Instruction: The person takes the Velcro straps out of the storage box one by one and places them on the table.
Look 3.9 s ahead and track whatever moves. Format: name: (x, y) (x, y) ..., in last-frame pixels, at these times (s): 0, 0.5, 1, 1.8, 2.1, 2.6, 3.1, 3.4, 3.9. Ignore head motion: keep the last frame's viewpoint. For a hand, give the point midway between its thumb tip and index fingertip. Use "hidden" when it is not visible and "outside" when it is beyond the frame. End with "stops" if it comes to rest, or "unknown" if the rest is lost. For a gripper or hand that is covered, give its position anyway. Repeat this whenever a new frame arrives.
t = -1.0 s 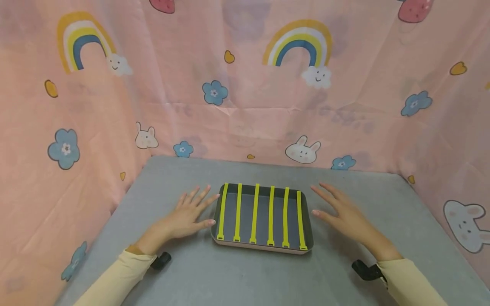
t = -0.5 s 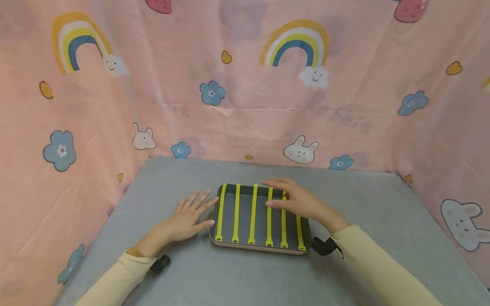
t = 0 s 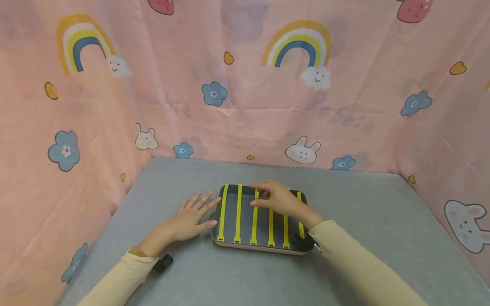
right hand: (256, 195) (250, 195) (235, 204) (231, 210) (228, 211) (230, 211) (234, 213) (233, 212) (229, 206)

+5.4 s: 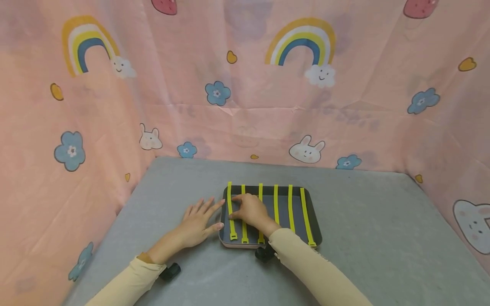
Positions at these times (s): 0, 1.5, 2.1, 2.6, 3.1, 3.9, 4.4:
yellow Velcro strap: (230, 211) (227, 209) (235, 196) (252, 186) (274, 192) (320, 204) (330, 216)
right hand: (238, 207) (235, 208) (243, 195) (259, 187) (281, 191) (325, 197) (333, 209)

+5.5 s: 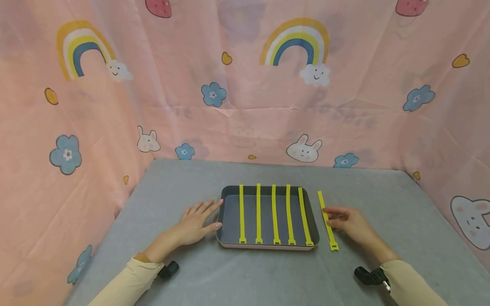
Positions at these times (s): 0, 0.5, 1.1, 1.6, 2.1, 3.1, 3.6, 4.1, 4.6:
right hand: (330, 215) (329, 216) (330, 217) (330, 218) (330, 218) (310, 199) (279, 198) (259, 202) (249, 201)

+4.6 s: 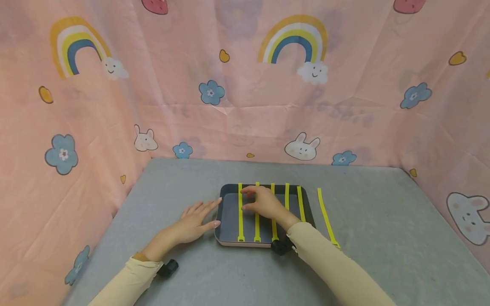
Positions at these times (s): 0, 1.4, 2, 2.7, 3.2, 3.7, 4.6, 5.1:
yellow Velcro strap: (240, 212) (239, 212) (239, 212) (238, 212) (238, 212) (239, 212) (249, 203) (277, 201)
right hand: (248, 199) (244, 204) (241, 207) (240, 207) (240, 208) (240, 206) (253, 194) (282, 191)

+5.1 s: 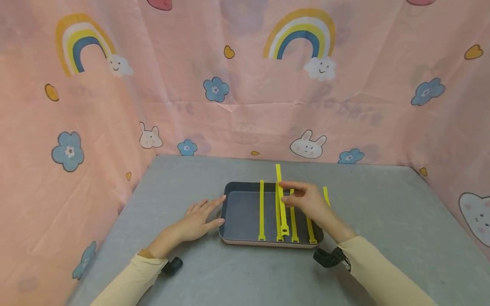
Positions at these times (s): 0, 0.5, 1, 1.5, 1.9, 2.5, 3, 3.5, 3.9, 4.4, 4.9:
yellow Velcro strap: (282, 201) (328, 202) (349, 212) (348, 215) (350, 216) stops
right hand: (287, 190) (333, 192) (350, 203) (349, 208) (349, 209) (349, 211) (348, 212) (350, 207) (320, 195) (279, 198) (267, 200)

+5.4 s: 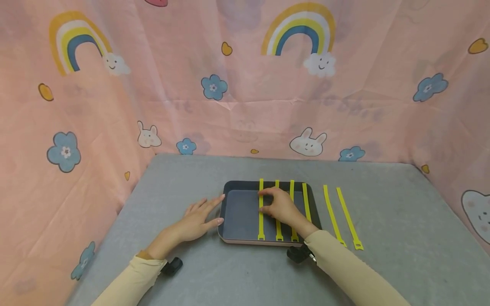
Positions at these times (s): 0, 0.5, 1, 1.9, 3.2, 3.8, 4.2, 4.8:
yellow Velcro strap: (261, 210) (261, 210) (259, 210) (261, 204) (338, 200) (342, 201) (348, 202) (357, 204)
right hand: (266, 201) (264, 204) (263, 204) (266, 195) (341, 188) (347, 190) (352, 191) (360, 194)

